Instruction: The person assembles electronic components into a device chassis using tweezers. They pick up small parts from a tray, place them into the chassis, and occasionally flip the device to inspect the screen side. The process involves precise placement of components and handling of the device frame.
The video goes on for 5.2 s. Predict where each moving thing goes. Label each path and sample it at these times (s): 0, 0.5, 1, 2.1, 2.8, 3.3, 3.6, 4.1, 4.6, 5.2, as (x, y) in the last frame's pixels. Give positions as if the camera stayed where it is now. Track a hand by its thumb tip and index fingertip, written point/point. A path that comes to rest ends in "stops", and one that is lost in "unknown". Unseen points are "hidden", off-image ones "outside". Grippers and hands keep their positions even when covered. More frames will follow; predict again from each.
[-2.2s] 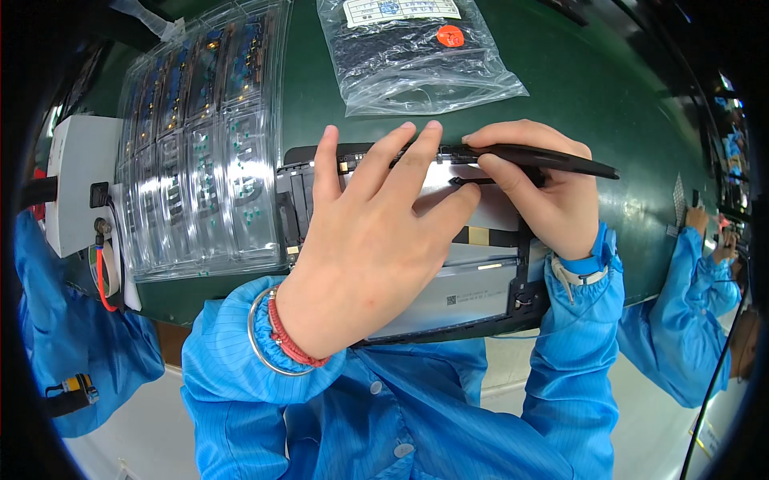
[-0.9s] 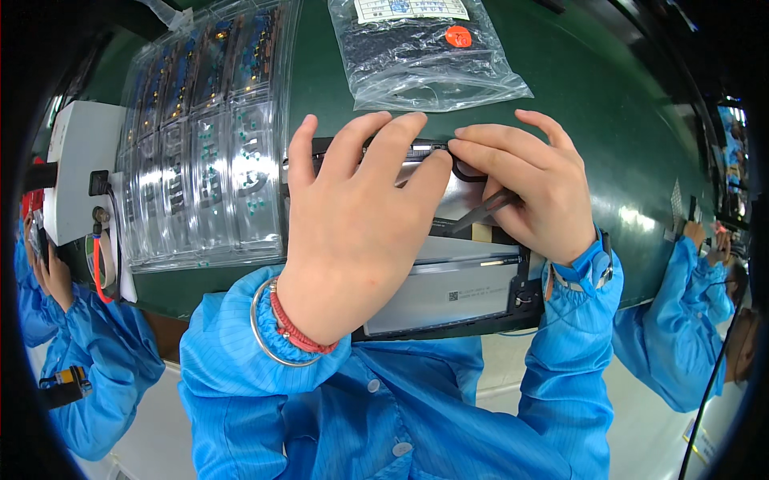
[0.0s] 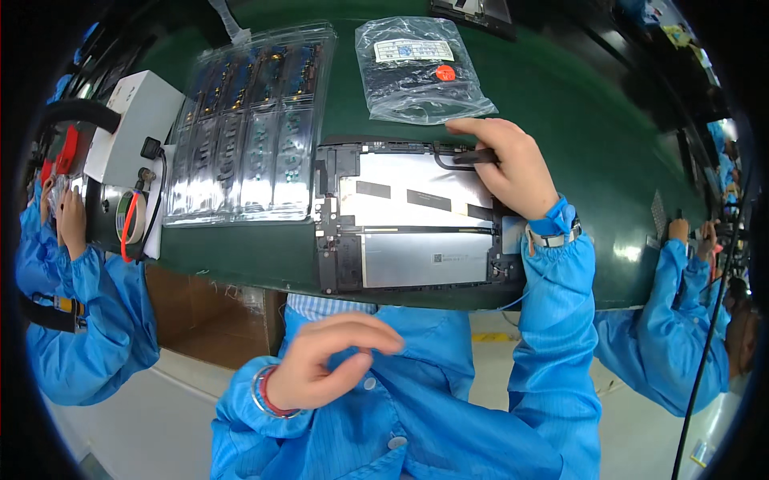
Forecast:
black tweezers: (476, 156) (477, 158) (486, 156) (513, 148) (500, 152) (473, 186) (481, 194) (588, 243) (470, 187) (488, 170)
left hand: (372, 361)/(400, 339) (409, 298)/(426, 283) (417, 129)/(430, 124) (437, 168)/(436, 161) (418, 155)/(416, 155) (408, 146)/(409, 140) (409, 150)/(410, 144) (320, 304)/(296, 248) (346, 310)/(316, 247) (406, 349)/(427, 318)
right hand: (481, 159)/(452, 134) (478, 159)/(449, 138) (460, 163)/(452, 143) (467, 157)/(463, 141) (460, 156)/(454, 141) (457, 160)/(451, 141) (460, 169)/(453, 152) (573, 227)/(565, 205) (480, 174)/(449, 147) (490, 166)/(459, 133)

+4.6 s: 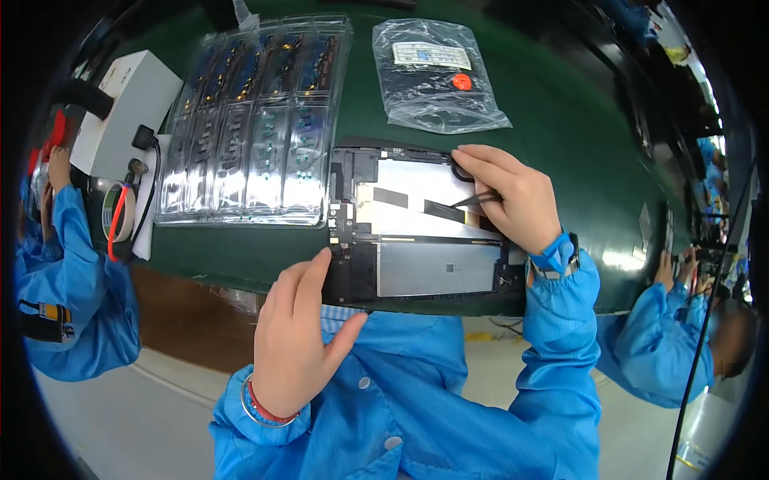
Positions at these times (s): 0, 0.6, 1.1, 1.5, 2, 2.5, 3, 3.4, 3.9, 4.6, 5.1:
black tweezers: (477, 199) (496, 184) (467, 162) (544, 165) (476, 201) (531, 200) hidden hidden hidden (487, 195) (538, 277)
tablet chassis with black cable fitted: (427, 226) (428, 225) (427, 228) (427, 228) (426, 237) (452, 232) (571, 370) (561, 367) (692, 419) (433, 231) (440, 241)
left hand: (353, 319)/(326, 256) (412, 356)/(430, 325) (425, 344)/(445, 309) (433, 357)/(464, 320) (416, 316)/(443, 301) (511, 327)/(510, 274) (520, 367)/(571, 372) (514, 377)/(565, 382) (579, 341)/(633, 280) (345, 362)/(367, 326) (337, 307)/(325, 260)
right hand: (487, 187)/(460, 158) (497, 180)/(471, 145) (478, 163)/(459, 149) (526, 168)/(506, 140) (483, 193)/(460, 170) (524, 201)/(507, 158) (585, 349)/(626, 306) (578, 378)/(612, 339) (634, 261)/(641, 193) (496, 189)/(465, 163) (524, 280)/(540, 242)

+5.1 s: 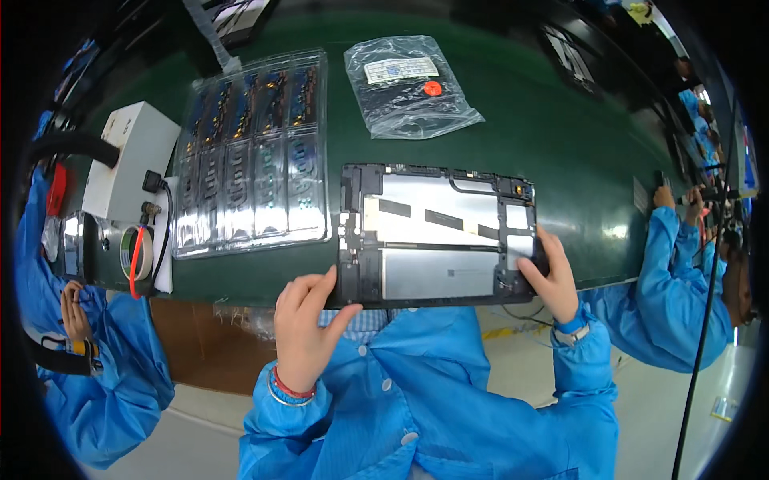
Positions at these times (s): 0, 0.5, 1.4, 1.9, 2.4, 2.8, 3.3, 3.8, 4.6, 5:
black tweezers: (540, 254) hidden hidden (495, 1) (466, 112) (454, 153) (444, 151) (448, 153) (501, 78) (516, 57)
tablet chassis with black cable fitted: (437, 235) outside (373, 4) (276, 3) stops
black foam pad: hidden (451, 15) (372, 30) (364, 26) hidden hidden hidden hidden hidden hidden
tablet chassis with silver interior: (570, 58) (570, 58) (570, 58) (570, 58) (570, 58) (570, 58) (570, 58) (570, 58) (570, 58) (490, 25)
left hand: (353, 312)/(335, 269) (503, 265)/(531, 292) (507, 239)/(540, 277) (497, 215)/(541, 238) (440, 140)/(432, 100) (450, 156)/(457, 146) (448, 146)/(457, 143) (450, 154)/(462, 140) (451, 176)/(443, 123) (444, 187)/(448, 142)
right hand: (527, 260)/(535, 221) (533, 24)/(532, 24) (436, 13)/(443, 25) (473, 8)/(479, 10) (461, 132)/(455, 119) (445, 169)/(448, 145) (447, 173)/(458, 154) (452, 170)/(456, 148) (517, 89)/(531, 87) (515, 61)/(521, 44)

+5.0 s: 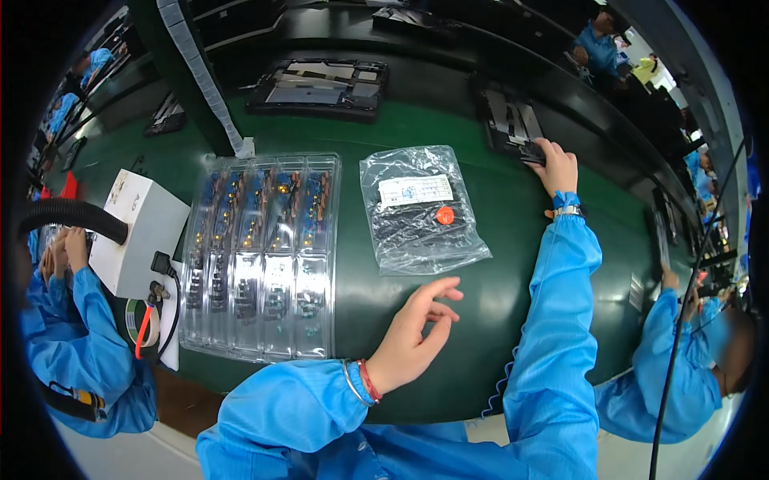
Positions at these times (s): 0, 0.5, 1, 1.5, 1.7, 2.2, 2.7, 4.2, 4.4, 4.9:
black tweezers: (531, 156) (518, 150) (520, 258) (496, 403) (519, 380) (565, 324) (548, 383) (480, 261) (484, 260) (478, 259)
tablet chassis with silver interior: (509, 120) (506, 110) (525, 169) (514, 341) (490, 342) (469, 338) (429, 363) (429, 351) stops
left hand: (445, 322)/(454, 277) (444, 324)/(456, 285) (459, 319)/(474, 293) (485, 367)/(510, 351) (484, 417)/(507, 405) (458, 416)/(474, 400) (388, 410)/(399, 394) (431, 296)/(425, 283) (430, 297)/(425, 282) (430, 296)/(428, 276)
right hand: (529, 161)/(538, 142) (532, 149)/(529, 128) (566, 231)/(565, 205) (504, 381)/(517, 366) (496, 373)/(493, 364) (551, 325)/(557, 314) (524, 378)/(531, 358) (455, 260)/(451, 244) stops

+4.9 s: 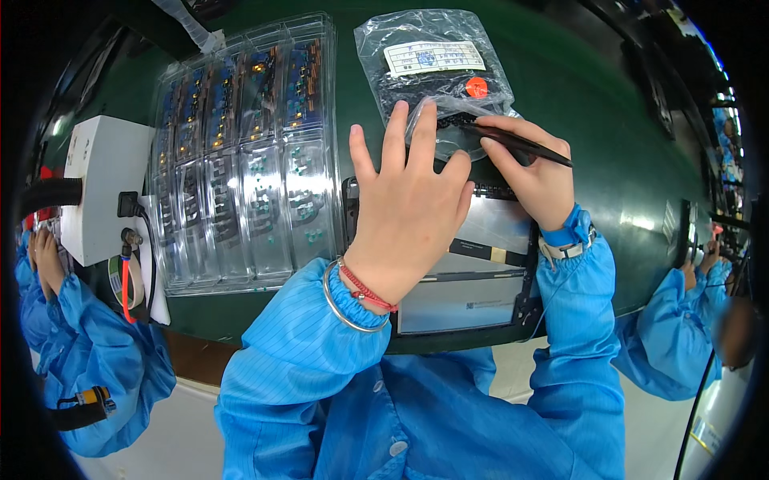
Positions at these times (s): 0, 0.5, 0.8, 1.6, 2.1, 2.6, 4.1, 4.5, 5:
black tweezers: (519, 143) (590, 200) (539, 373) (141, 354) (410, 335) (574, 178) (550, 204) (552, 205) (614, 330)
left hand: (460, 186)/(456, 161) (457, 181)/(455, 164) (358, 361)/(380, 329) (136, 374)/(125, 348) (225, 332)/(273, 274) (466, 198)/(472, 178) (463, 200)/(476, 164) (462, 204)/(475, 164) (262, 240)/(264, 199)
right hand: (488, 141)/(483, 122) (552, 195)/(548, 169) (505, 391)/(495, 367) (134, 367)/(133, 363) (420, 333)/(371, 319) (541, 182)/(534, 161) (510, 201)/(505, 182) (515, 198)/(511, 179) (600, 302)/(596, 285)

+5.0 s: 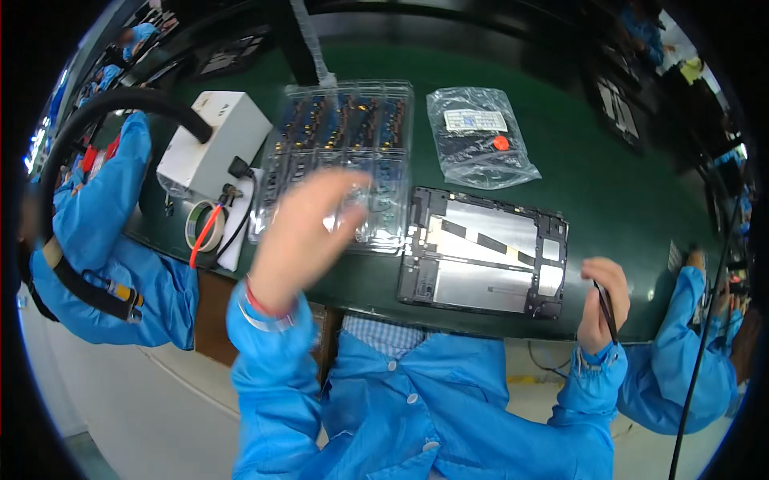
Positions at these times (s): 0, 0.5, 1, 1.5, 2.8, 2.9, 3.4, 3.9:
black tweezers: (606, 310) (540, 346) (471, 240) (531, 275) (485, 382) (494, 381) (485, 377) (451, 365)
empty clear plastic tray: (339, 162) (334, 168) (330, 158) (404, 124) (251, 357) (257, 354) (298, 307) (300, 295)
left hand: (354, 205)/(364, 179) (347, 231)/(348, 212) (346, 246)/(349, 232) (255, 319)/(216, 264) (218, 419)/(216, 402) (220, 409)/(219, 394) (261, 309)/(266, 309) (304, 310)/(303, 312)
right hand: (591, 288)/(584, 271) (532, 318)/(531, 307) (436, 252)/(424, 226) (480, 271)/(472, 234) (462, 368)/(445, 365) (467, 367)/(451, 364) (462, 361)/(450, 358) (429, 352)/(418, 350)

